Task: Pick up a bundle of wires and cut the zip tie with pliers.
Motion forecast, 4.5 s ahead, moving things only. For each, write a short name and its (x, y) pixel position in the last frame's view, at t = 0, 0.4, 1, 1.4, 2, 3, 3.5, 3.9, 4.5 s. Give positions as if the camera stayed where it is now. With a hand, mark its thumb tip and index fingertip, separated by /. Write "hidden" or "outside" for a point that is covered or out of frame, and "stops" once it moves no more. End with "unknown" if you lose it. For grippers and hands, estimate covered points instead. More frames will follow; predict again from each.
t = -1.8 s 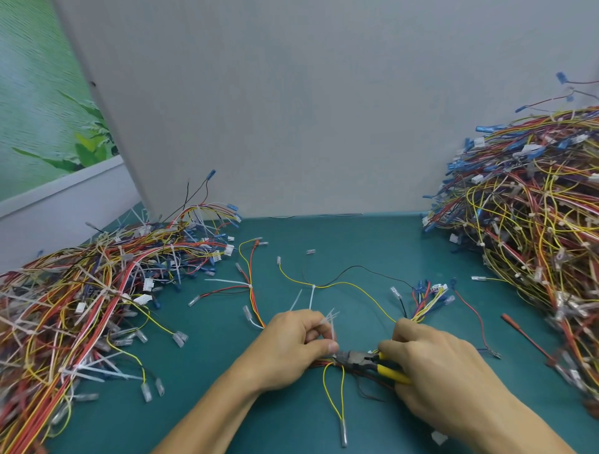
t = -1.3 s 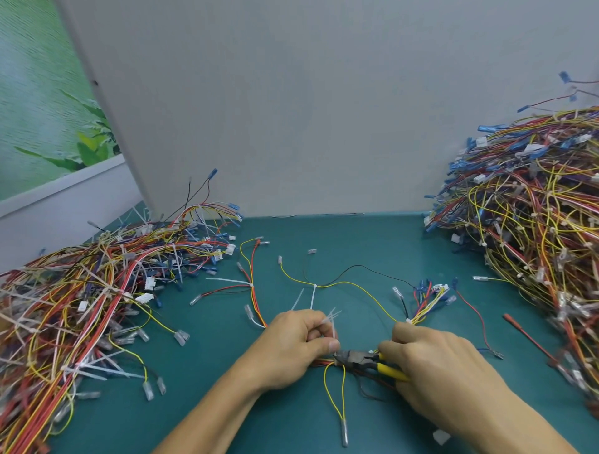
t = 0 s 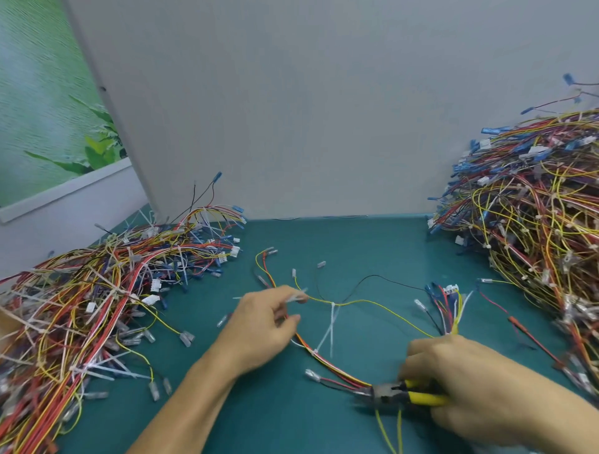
yellow-handled cutting pliers: (407, 395) (409, 362) (403, 358) (383, 368) (378, 378) (371, 379) (368, 378) (367, 378) (398, 402)
multicolored wire bundle: (351, 381) (379, 403) (379, 402) (369, 386) (361, 387) (355, 385) (354, 386) (353, 384) (341, 389)
bunch of white zip tie tails: (295, 298) (327, 327) (337, 355) (332, 342) (321, 331) (324, 331) (324, 331) (322, 326) (245, 275)
left hand: (295, 314)/(309, 305) (328, 332)/(336, 323) (340, 368)/(344, 359) (340, 361)/(336, 355) (334, 347)/(331, 353) (333, 346)/(327, 353) (333, 346)/(324, 352) (333, 341)/(325, 348) (250, 284)/(259, 286)
right hand: (428, 398)/(420, 390) (416, 370)/(406, 349) (412, 383)/(403, 349) (384, 373)/(393, 359) (388, 387)/(399, 377) (377, 382)/(389, 379) (365, 377)/(380, 376) (367, 374)/(385, 378) (422, 408)/(423, 412)

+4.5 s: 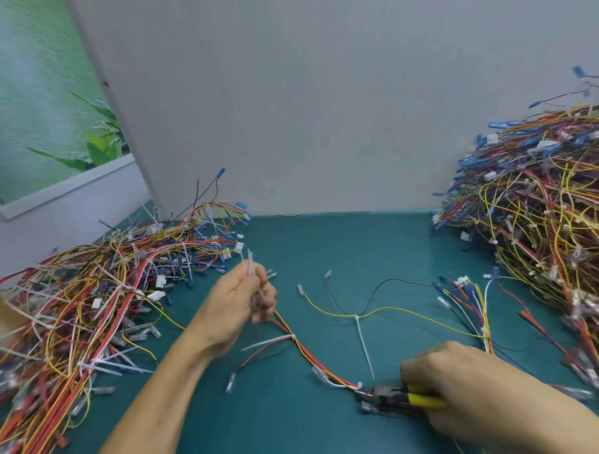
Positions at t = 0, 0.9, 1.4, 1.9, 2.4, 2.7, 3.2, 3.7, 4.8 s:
yellow-handled cutting pliers: (405, 398) (411, 398) (357, 369) (323, 360) (322, 360) (321, 360) (320, 360) (321, 359) (383, 304)
multicolored wire bundle: (348, 385) (359, 396) (348, 394) (315, 372) (314, 372) (314, 372) (313, 372) (314, 373) (399, 411)
bunch of white zip tie tails: (251, 271) (289, 319) (281, 317) (285, 316) (285, 316) (283, 315) (281, 315) (280, 313) (268, 280)
left hand: (256, 280)/(265, 282) (300, 323)/(291, 343) (298, 329)/(291, 335) (302, 325)/(284, 333) (302, 325)/(284, 332) (301, 326)/(284, 332) (301, 327)/(284, 335) (302, 322)/(290, 330) (279, 284)/(283, 303)
right hand: (429, 403)/(430, 407) (423, 409)/(428, 410) (364, 397)/(382, 377) (316, 369)/(344, 359) (315, 369)/(344, 361) (317, 370)/(342, 363) (318, 369)/(346, 366) (312, 366)/(336, 362) (386, 313)/(395, 312)

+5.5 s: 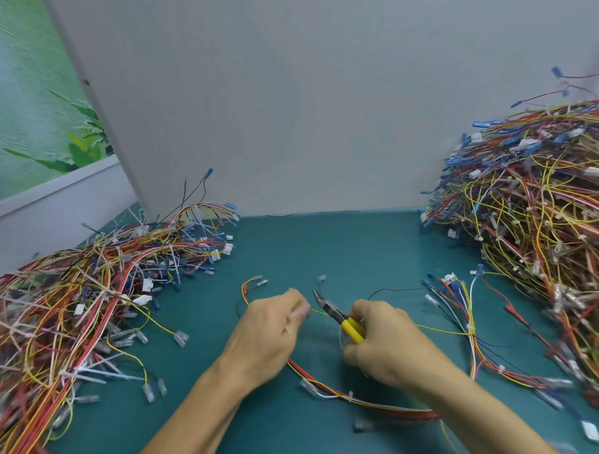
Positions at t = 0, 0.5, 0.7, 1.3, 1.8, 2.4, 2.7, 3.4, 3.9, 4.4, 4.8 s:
yellow-handled cutting pliers: (345, 323) (359, 320) (377, 315) (379, 346) (375, 350) (373, 349) (373, 348) (370, 347) (368, 350) (428, 291) (465, 299)
multicolored wire bundle: (388, 409) (390, 410) (391, 412) (393, 418) (393, 420) (392, 419) (391, 420) (393, 419) (394, 419) stops
bunch of white zip tie tails: (298, 311) (329, 356) (321, 341) (310, 316) (312, 316) (313, 316) (313, 316) (314, 316) (314, 315) (298, 317) outside
left hand: (306, 302)/(302, 321) (338, 337)/(323, 353) (341, 334)/(329, 348) (331, 312)/(333, 336) (330, 312)/(328, 338) (332, 313)/(316, 334) (332, 314)/(316, 333) (330, 313)/(317, 333) (331, 310)/(316, 332) (303, 317)/(317, 336) (322, 448)/(327, 435)
right hand: (352, 344)/(354, 335) (337, 345)/(342, 337) (361, 333)/(374, 326) (396, 354)/(394, 344) (388, 352)/(381, 343) (380, 345)/(373, 333) (382, 344)/(370, 332) (413, 373)/(401, 357) (381, 348)/(372, 343) (414, 292)/(425, 291) (441, 303)/(472, 310)

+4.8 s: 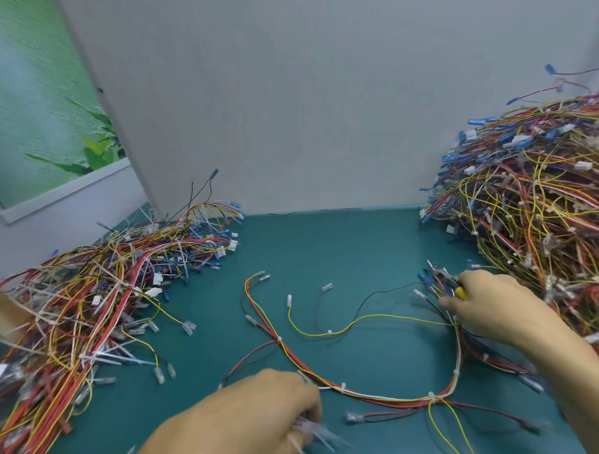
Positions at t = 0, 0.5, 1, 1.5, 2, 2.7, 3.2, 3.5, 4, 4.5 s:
yellow-handled cutting pliers: (458, 290) (443, 299) (436, 310) (422, 298) (425, 250) (421, 221) (430, 226) (430, 227) (451, 235) (455, 233)
multicolored wire bundle: (388, 401) (385, 402) (376, 392) (348, 331) (352, 243) (349, 280) (347, 261) (347, 250) (361, 237) (359, 220)
left hand: (316, 423)/(322, 413) (335, 414)/(321, 374) (312, 371)/(313, 363) (309, 319)/(277, 341) (285, 228)/(270, 209) (318, 263)/(297, 253) (304, 245)/(292, 233) (290, 234)/(280, 223) (295, 245)/(292, 232) (289, 232)/(283, 225)
right hand: (435, 294)/(464, 300) (442, 313)/(457, 304) (423, 312)/(441, 301) (391, 294)/(399, 289) (399, 228)/(407, 226) (391, 220)/(389, 213) (398, 221)/(401, 221) (395, 215)/(407, 203) (425, 209)/(447, 209) (426, 207)/(437, 207)

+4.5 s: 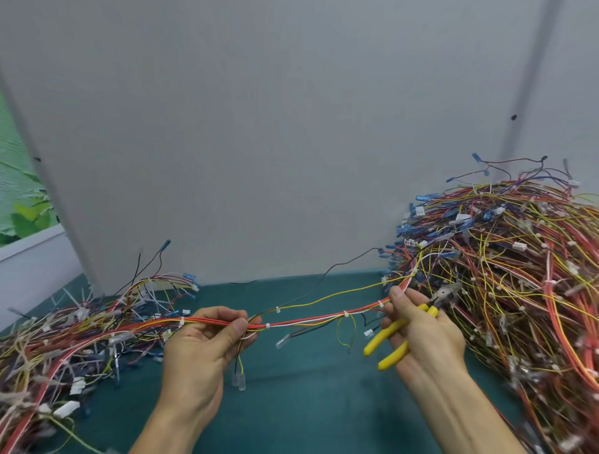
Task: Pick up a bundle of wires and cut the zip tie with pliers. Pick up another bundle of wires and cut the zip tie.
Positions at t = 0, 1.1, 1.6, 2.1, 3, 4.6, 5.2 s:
yellow-handled cutting pliers: (418, 318) (396, 302) (450, 273) outside (577, 196) (438, 428) (332, 403)
multicolored wire bundle: (318, 318) (341, 369) (364, 341) outside (568, 300) hidden hidden
left hand: (244, 326)/(237, 316) (264, 350)/(254, 382) (239, 338)/(235, 361) (247, 355)/(237, 371) (254, 360)/(244, 371) (252, 373)/(241, 373) (247, 371)/(236, 371)
right hand: (387, 289)/(397, 289) (367, 290)/(366, 287) (415, 249)/(413, 250) outside (543, 204)/(536, 205) (401, 451)/(426, 426) (319, 405)/(323, 378)

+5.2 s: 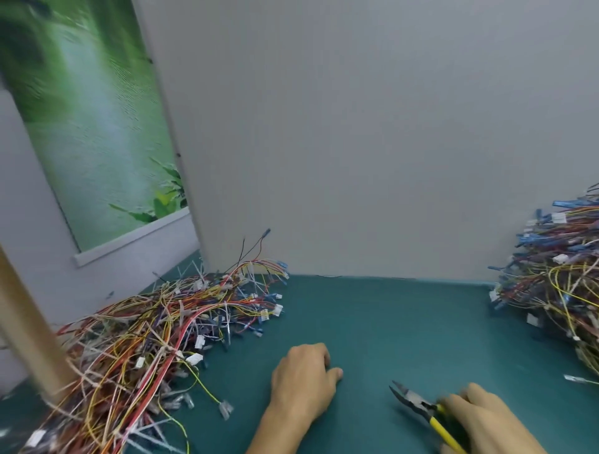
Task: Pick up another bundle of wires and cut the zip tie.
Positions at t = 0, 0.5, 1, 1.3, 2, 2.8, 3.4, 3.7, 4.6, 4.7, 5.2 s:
yellow-handled cutting pliers: (433, 417) (444, 406) (443, 405) (443, 407) (445, 405) (379, 335) (398, 337) (398, 339) (405, 349) (405, 348) (422, 344)
multicolored wire bundle: (161, 360) (161, 360) (165, 362) (158, 368) (303, 341) (342, 361) (319, 372) (321, 374) (326, 379) (326, 378) (335, 372)
left hand: (340, 362)/(328, 360) (247, 310)/(234, 287) (217, 309)/(218, 297) (226, 292)/(223, 301) (302, 315)/(306, 314) (349, 343)/(359, 331) (223, 303)/(240, 300) (239, 305)/(246, 298) (210, 305)/(219, 306) (216, 304)/(217, 301) (178, 320)/(201, 326)
right hand: (419, 415)/(422, 388) (450, 401)/(472, 426) (448, 403)/(471, 417) (447, 409)/(471, 420) (449, 421)/(477, 442) (348, 309)/(350, 325) (364, 321)/(367, 340) (363, 322)/(367, 340) (371, 330)/(375, 348) (372, 331)/(377, 348) (388, 325)/(394, 339)

